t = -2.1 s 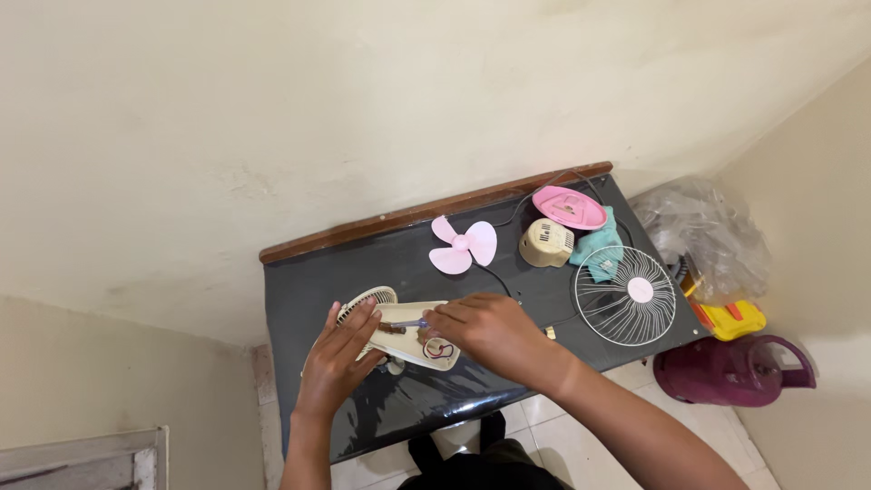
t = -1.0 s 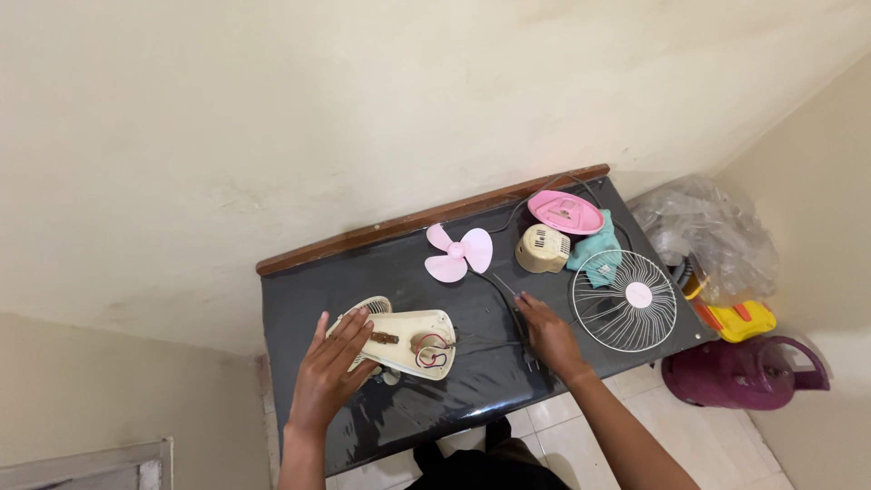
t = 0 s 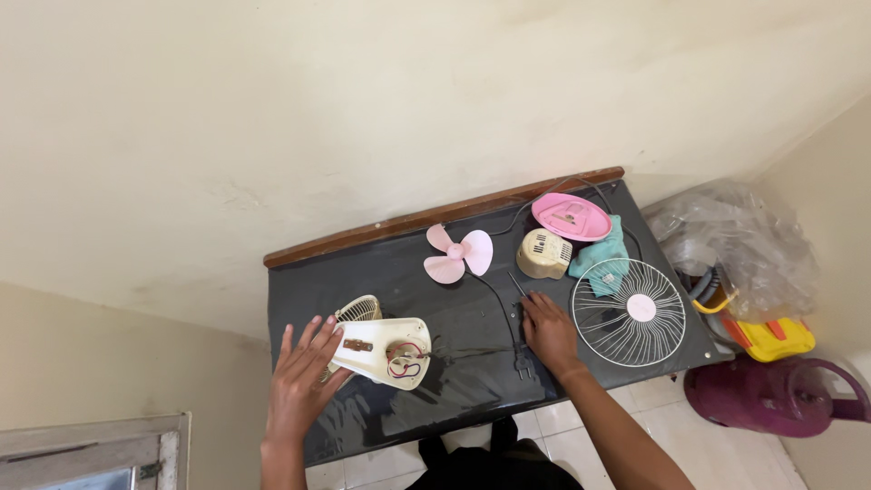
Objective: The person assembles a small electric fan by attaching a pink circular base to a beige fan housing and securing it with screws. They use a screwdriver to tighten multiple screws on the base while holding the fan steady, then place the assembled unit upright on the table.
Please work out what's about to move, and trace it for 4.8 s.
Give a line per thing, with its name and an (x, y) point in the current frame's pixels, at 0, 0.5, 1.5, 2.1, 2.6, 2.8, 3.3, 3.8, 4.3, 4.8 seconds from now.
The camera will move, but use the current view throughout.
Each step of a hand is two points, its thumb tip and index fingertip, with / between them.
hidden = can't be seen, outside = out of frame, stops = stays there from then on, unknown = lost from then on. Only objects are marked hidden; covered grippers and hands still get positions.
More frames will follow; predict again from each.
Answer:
pink circular fan base: (572, 216) (572, 216) (564, 223) (539, 219) (478, 265) (459, 278) (402, 356) (396, 358) (394, 349) (390, 344)
beige fan housing with rear grille: (373, 348) (376, 345) (378, 344) (373, 344) (371, 348) (370, 349) (333, 341) (328, 342) (323, 348) (319, 349)
left hand: (349, 367)/(340, 328) (352, 365)/(342, 326) (355, 363)/(345, 325) (353, 363)/(342, 325) (353, 370)/(342, 329) (365, 382)/(342, 331) (350, 356)/(342, 327) stops
right hand: (527, 315)/(524, 300) (556, 279)/(556, 256) (599, 233)/(598, 222) (588, 238)/(588, 228) (500, 315)/(505, 290) (476, 329)/(481, 303) (452, 356)/(466, 355) (447, 348)/(443, 339) (428, 387)/(421, 329) (410, 351)/(435, 297)

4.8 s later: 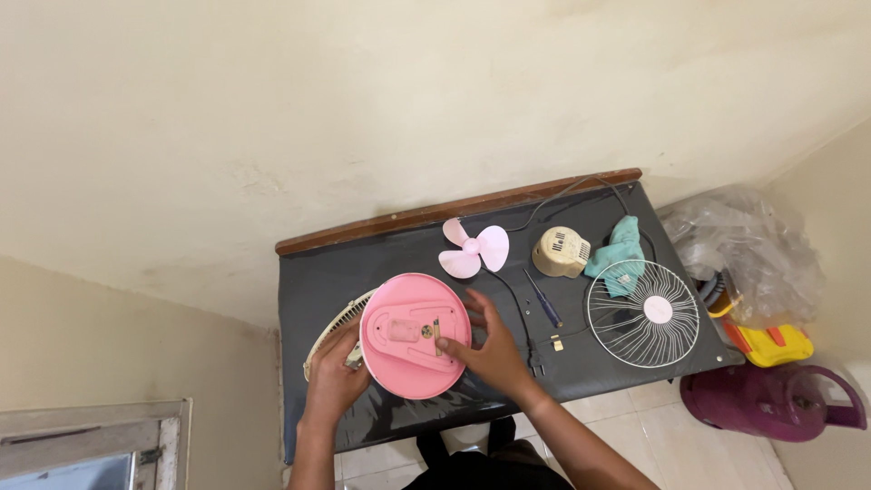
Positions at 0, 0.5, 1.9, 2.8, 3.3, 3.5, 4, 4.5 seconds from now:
pink circular fan base: (415, 336) (412, 337) (403, 347) (398, 347) (397, 353) (399, 349) (404, 340) (420, 339)
beige fan housing with rear grille: (350, 338) (345, 334) (351, 309) (351, 306) (356, 303) (358, 300) (348, 316) (362, 323)
left hand: (376, 346)/(367, 317) (370, 348)/(361, 314) (367, 337)/(361, 312) (361, 330)/(359, 311) (362, 320)/(361, 316) (365, 317)/(363, 318) (369, 311)/(363, 313) (362, 320)/(355, 286)
right hand: (442, 343)/(466, 291) (448, 337)/(449, 331) (442, 351)/(455, 321) (438, 351)/(450, 317) (435, 360)/(451, 316) (432, 364)/(458, 314) (442, 349)/(455, 315) (454, 332)/(455, 300)

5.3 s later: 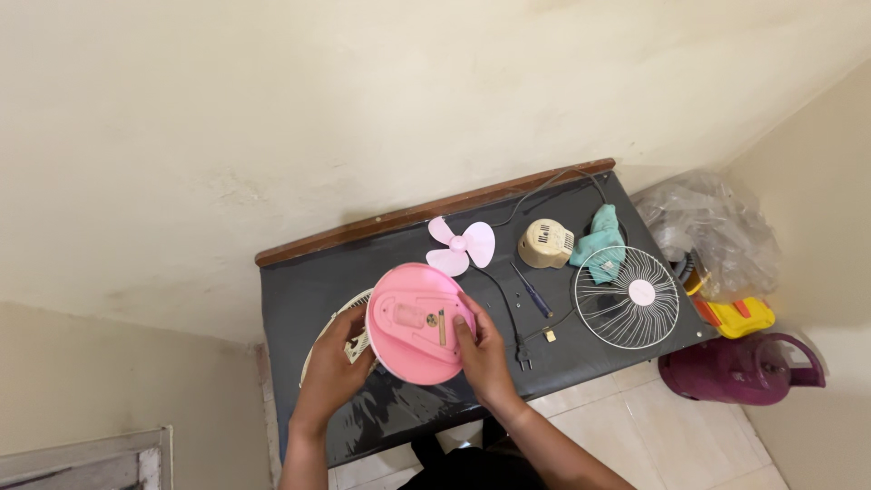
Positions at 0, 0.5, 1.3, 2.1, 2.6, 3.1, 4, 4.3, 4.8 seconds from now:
pink circular fan base: (421, 324) (419, 324) (436, 313) (469, 312) (478, 303) (480, 298) (478, 301) (478, 295) (470, 299)
left hand: (381, 341)/(370, 306) (379, 348)/(374, 301) (401, 340)/(399, 285) (443, 331)/(432, 294) (457, 320)/(442, 284) (458, 318)/(445, 280) (455, 319)/(443, 282) (453, 319)/(441, 282) (447, 321)/(438, 283)
right hand: (457, 318)/(457, 295) (454, 320)/(457, 296) (468, 308)/(464, 290) (487, 306)/(479, 290) (491, 299)/(480, 286) (491, 297)/(479, 284) (487, 295)/(477, 278) (485, 289)/(473, 271) (483, 290)/(474, 270)

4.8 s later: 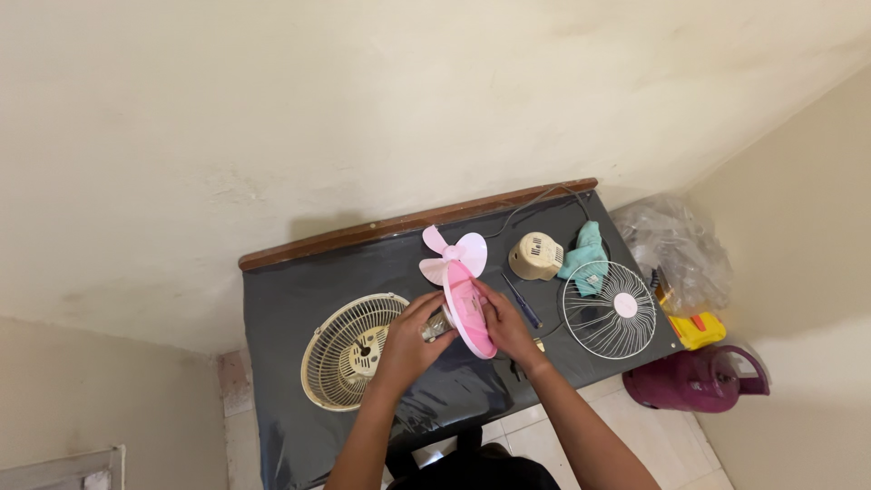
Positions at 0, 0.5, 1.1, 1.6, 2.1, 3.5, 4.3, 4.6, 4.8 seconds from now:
pink circular fan base: (470, 310) (454, 313) (430, 324) (406, 334) (412, 335) (419, 347) stops
beige fan housing with rear grille: (365, 350) (358, 355) (336, 362) (341, 350) (349, 331) (367, 312) (365, 305) (368, 298) (371, 296)
left hand: (456, 334)/(446, 295) (444, 314)/(417, 289) (401, 324)/(376, 294) (368, 340)/(348, 314) (371, 339)/(354, 312) (405, 351)/(363, 317) (401, 355)/(371, 315) stops
right hand: (483, 301)/(473, 282) (476, 303)/(481, 281) (459, 312)/(461, 288) (440, 319)/(445, 293) (449, 325)/(463, 293) (456, 340)/(467, 311) (516, 319)/(517, 305) (517, 307)/(518, 297) (519, 301)/(519, 294)

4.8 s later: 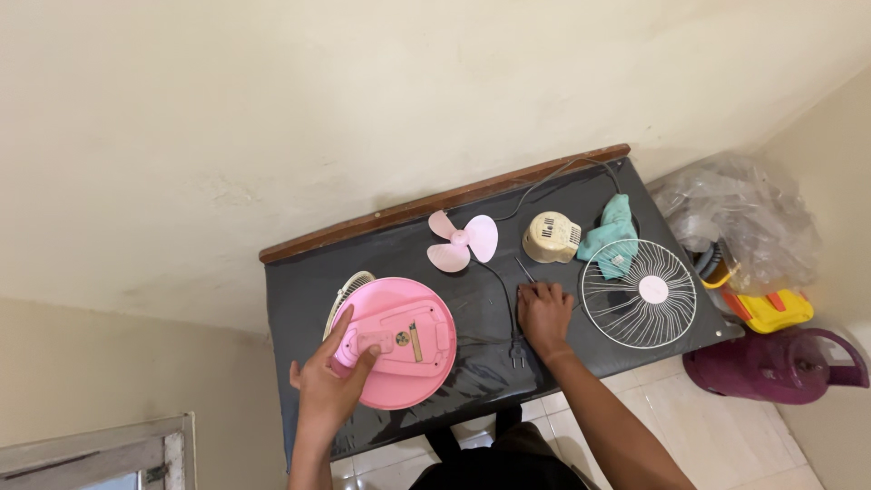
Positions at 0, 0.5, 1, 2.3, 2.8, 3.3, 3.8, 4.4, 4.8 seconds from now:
beige fan housing with rear grille: (346, 295) (342, 296) (335, 303) (324, 323) stops
small metal screw: hidden (519, 277) (473, 301) (362, 341) hidden hidden hidden (358, 344) (358, 345)
right hand: (521, 294)/(521, 287) (521, 282)/(522, 270) (477, 309)/(483, 286) (369, 351)/(361, 348) (359, 357)/(353, 354) stops

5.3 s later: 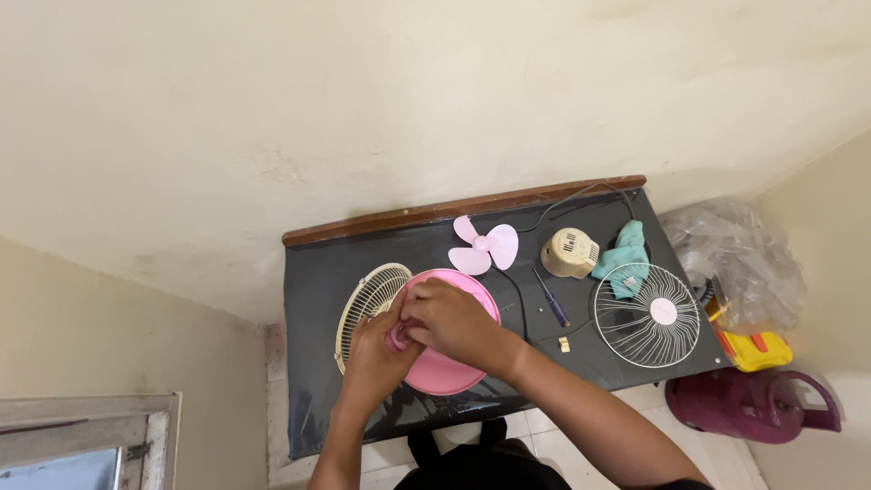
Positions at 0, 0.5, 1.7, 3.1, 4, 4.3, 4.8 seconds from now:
blue-handled screwdriver: (551, 298) (551, 298) (551, 298) (552, 288) (439, 322) (426, 324) (420, 325)
beige fan housing with rear grille: (370, 304) (371, 302) (389, 288) (397, 284) (371, 306) (362, 318) (347, 335)
left hand: (424, 339)/(408, 288) (423, 336)/(399, 287) (433, 337)/(401, 296) (432, 338)/(401, 298) (428, 335)/(397, 294) stops
right hand: (409, 338)/(408, 325) (421, 331)/(416, 307) (516, 344)/(521, 313) (561, 312)/(559, 296) (483, 333)/(466, 318) (460, 331)/(443, 324) (449, 335)/(428, 323)

